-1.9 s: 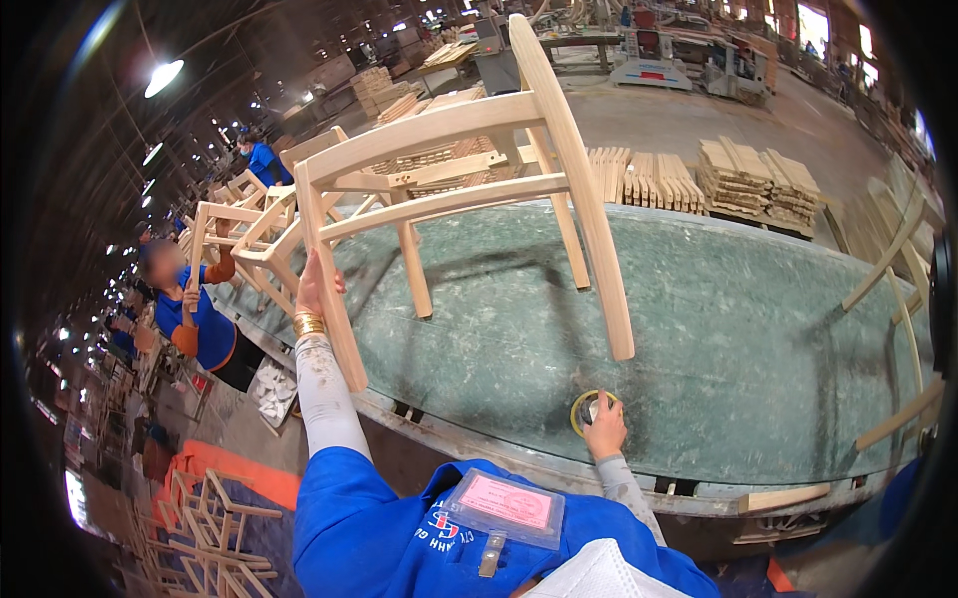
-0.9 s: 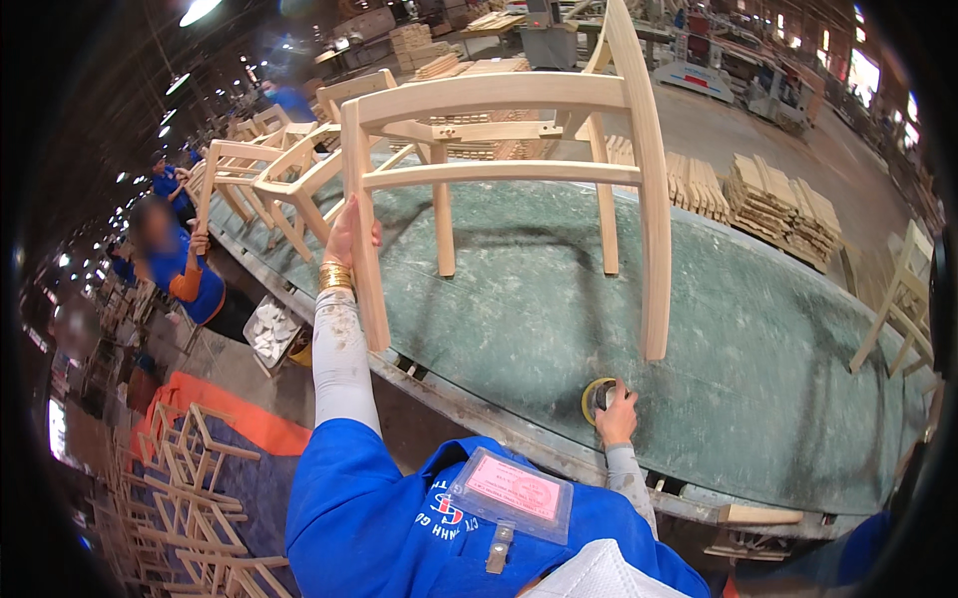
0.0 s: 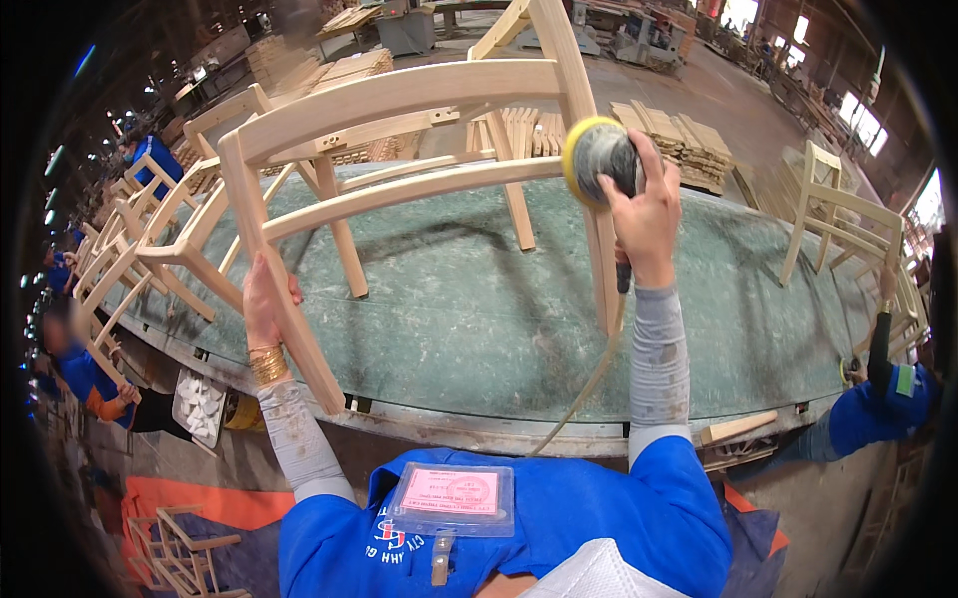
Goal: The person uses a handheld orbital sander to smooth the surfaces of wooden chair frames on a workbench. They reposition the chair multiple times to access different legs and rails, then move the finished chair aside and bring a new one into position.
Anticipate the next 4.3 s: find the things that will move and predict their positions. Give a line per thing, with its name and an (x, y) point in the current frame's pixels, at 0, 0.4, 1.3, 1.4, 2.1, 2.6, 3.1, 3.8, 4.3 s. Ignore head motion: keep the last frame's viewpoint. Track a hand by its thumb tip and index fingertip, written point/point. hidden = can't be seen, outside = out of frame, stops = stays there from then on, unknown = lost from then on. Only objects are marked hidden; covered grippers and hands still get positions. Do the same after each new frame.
wooden chair frame: (419, 149) (425, 153) (421, 158) (412, 159) (325, 177) (295, 188) (285, 190) (289, 186) (337, 146)
orbital sander with yellow pad: (603, 163) (618, 174) (613, 185) (621, 216) (638, 114) (601, 104) (584, 100) (607, 85) (610, 247)
left hand: (255, 252)/(277, 260) (257, 263)/(279, 270) (264, 265)/(283, 275) (265, 264)/(283, 273) (290, 252)/(307, 243) (283, 246)/(302, 235) (278, 229)/(298, 222) (285, 229)/(304, 223) (281, 209)/(317, 210)
right hand: (608, 182)/(633, 132) (623, 194)/(651, 146) (620, 209)/(641, 156) (632, 229)/(648, 175) (655, 126)/(599, 97) (617, 120)/(562, 105) (604, 114)/(550, 103) (619, 97)/(571, 84) (608, 273)/(652, 205)

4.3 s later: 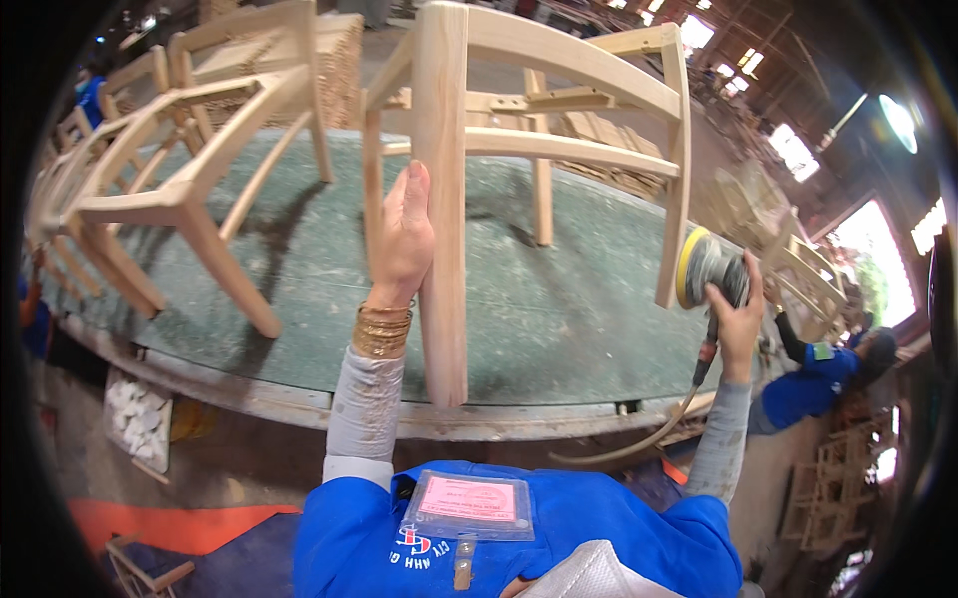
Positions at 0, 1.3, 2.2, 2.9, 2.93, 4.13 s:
wooden chair frame: (516, 120) (522, 118) (525, 146) (528, 151) (529, 152) (522, 194)
orbital sander with yellow pad: (713, 272) (498, 386) (469, 371) (474, 392) (475, 397) (498, 436)
left hand: (411, 169)/(440, 182) (396, 167)/(443, 173) (437, 194)/(465, 207) (432, 192)/(470, 197) (433, 194)/(472, 198) (429, 183)/(476, 196)
right hand: (712, 290)/(743, 252) (504, 396)/(514, 355) (479, 412)/(465, 368) (485, 424)/(485, 383) (485, 425)/(484, 382) (494, 457)/(515, 426)

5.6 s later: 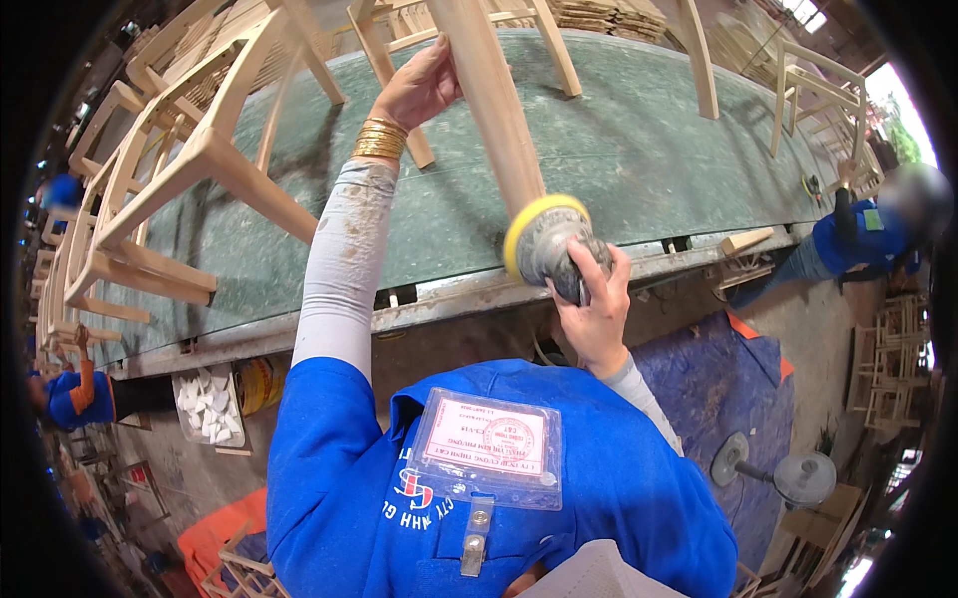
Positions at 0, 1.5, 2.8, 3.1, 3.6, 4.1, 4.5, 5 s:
wooden chair frame: (516, 30) outside outside outside outside outside outside outside
orbital sander with yellow pad: (552, 244) (573, 208) (606, 189) stops
left hand: (437, 36)/(479, 38) (457, 45)/(493, 43) (459, 103)/(496, 104) (428, 99)/(426, 95) (436, 107)/(426, 110) (428, 88)/(412, 85) (501, 19)/outside (490, 24)/outside
right hand: (560, 282)/(570, 242) (580, 247)/(607, 185) (530, 214)/(533, 166) (531, 215)/(557, 174) (564, 194)/(597, 154) (742, 155)/(741, 129) (769, 128)/(747, 115) (594, 204)/(606, 170)

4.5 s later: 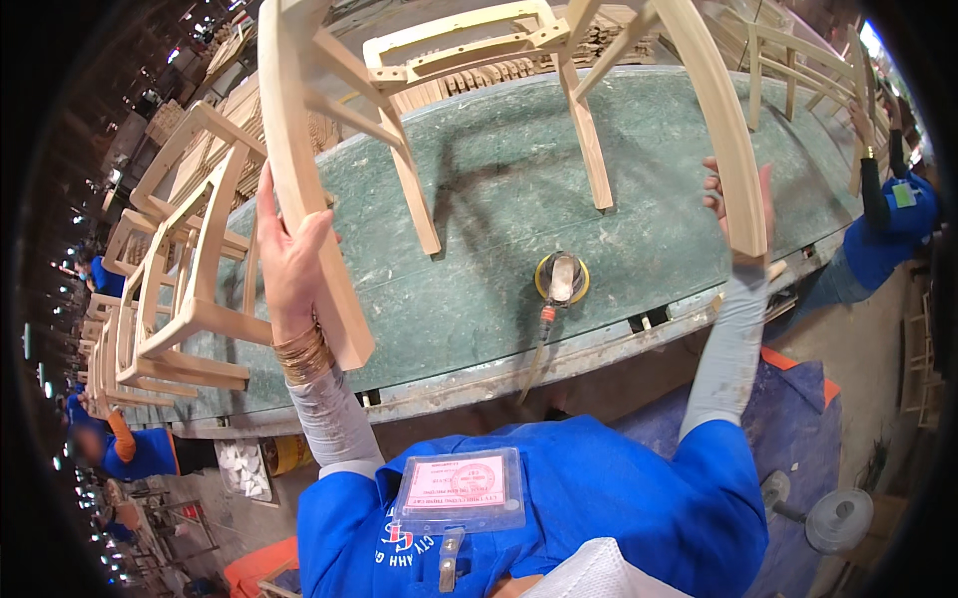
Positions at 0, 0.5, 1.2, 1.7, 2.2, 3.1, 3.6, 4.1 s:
wooden chair frame: (494, 75) (502, 69) (492, 66) (489, 64) (502, 49) (507, 38) (531, 60) (536, 64)
orbital sander with yellow pad: (561, 278) (561, 270) (584, 122) (591, 136) (606, 200) (728, 278) (861, 310) (847, 309)
left hand: (330, 210)/(291, 156) (323, 218)/(276, 165) (324, 266)/(250, 227) (325, 262)/(249, 226) (325, 250)/(262, 198) (343, 224)/(295, 154) (340, 249)/(322, 209) (339, 249)/(323, 218)
right hand: (741, 179)/(714, 165) (563, 285)/(574, 246) (586, 143)/(597, 109) (592, 152)/(606, 120) (609, 212)/(628, 181) (703, 317)/(764, 250) (836, 318)/(881, 298) (813, 317)/(856, 283)

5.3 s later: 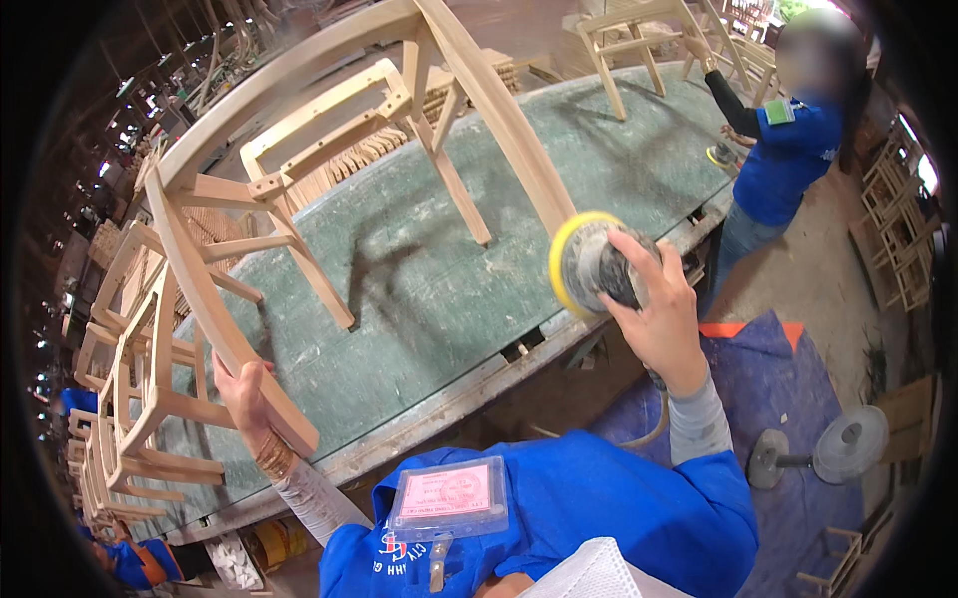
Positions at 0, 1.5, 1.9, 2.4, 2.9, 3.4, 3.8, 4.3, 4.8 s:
wooden chair frame: (344, 172) (325, 163) (326, 162) (329, 160) (322, 174) (322, 179) (298, 201) (287, 210) (260, 239)
orbital sander with yellow pad: (599, 265) (506, 18) (521, 27) (524, 11) (554, 49) (519, 18) (573, 53) (390, 261) (218, 351)
left hand: (252, 361)/(235, 334) (286, 393)/(257, 358) (291, 397)/(261, 359) (297, 402)/(264, 365) (298, 391)/(267, 356) (299, 399)/(268, 363) (303, 391)/(276, 356) (275, 364)/(307, 348) (293, 362)/(320, 351)
right hand: (614, 294)/(617, 234) (517, 22)/outside (524, 22)/outside (538, 17)/outside (560, 46)/outside (530, 19)/outside (579, 56)/(590, 8) (419, 289)/(404, 175) (250, 365)/(177, 314)

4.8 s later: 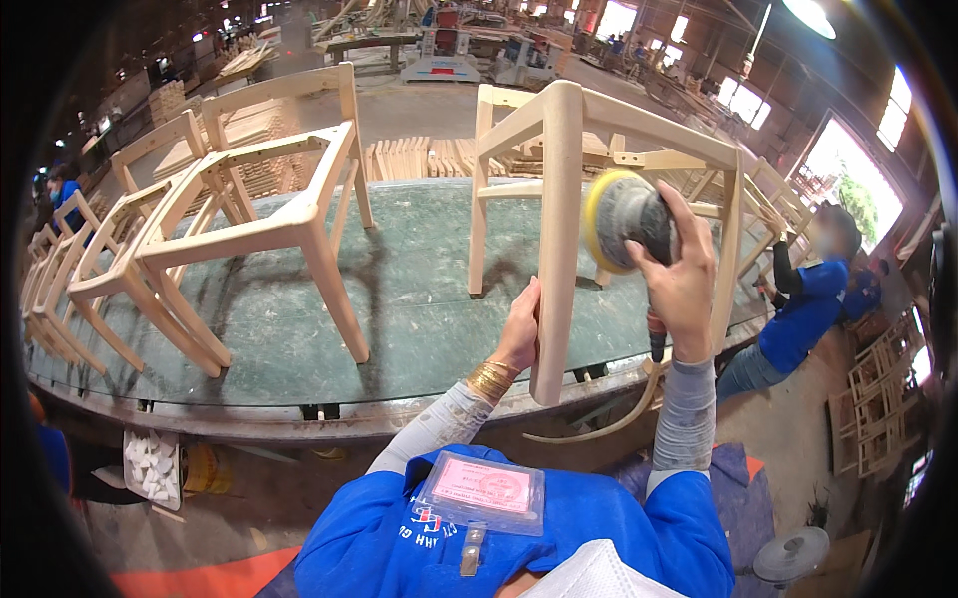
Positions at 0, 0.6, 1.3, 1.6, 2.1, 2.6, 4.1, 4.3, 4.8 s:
wooden chair frame: (584, 179) (577, 174) (572, 180) (576, 177) (568, 175) (571, 189) (552, 192) (550, 169) (547, 161)
orbital sander with yellow pad: (629, 221) (583, 195) (574, 221) (569, 220) (576, 184) (630, 332) (430, 389) (416, 364) (391, 316)
left hand: (530, 278)/(559, 281) (538, 276)/(566, 281) (547, 291)/(573, 291) (551, 296)/(576, 299) (557, 302)/(583, 301) (560, 288)/(586, 296) (573, 242)/(584, 255) (584, 246)/(595, 259) (583, 258)/(599, 270)
right hand: (637, 245)/(662, 185) (595, 219)/(609, 154) (593, 242)/(623, 181) (591, 241)/(622, 180) (599, 219)/(628, 149) (644, 363)/(698, 316) (443, 407)/(446, 368) (446, 387)/(453, 358) (404, 384)/(405, 351)

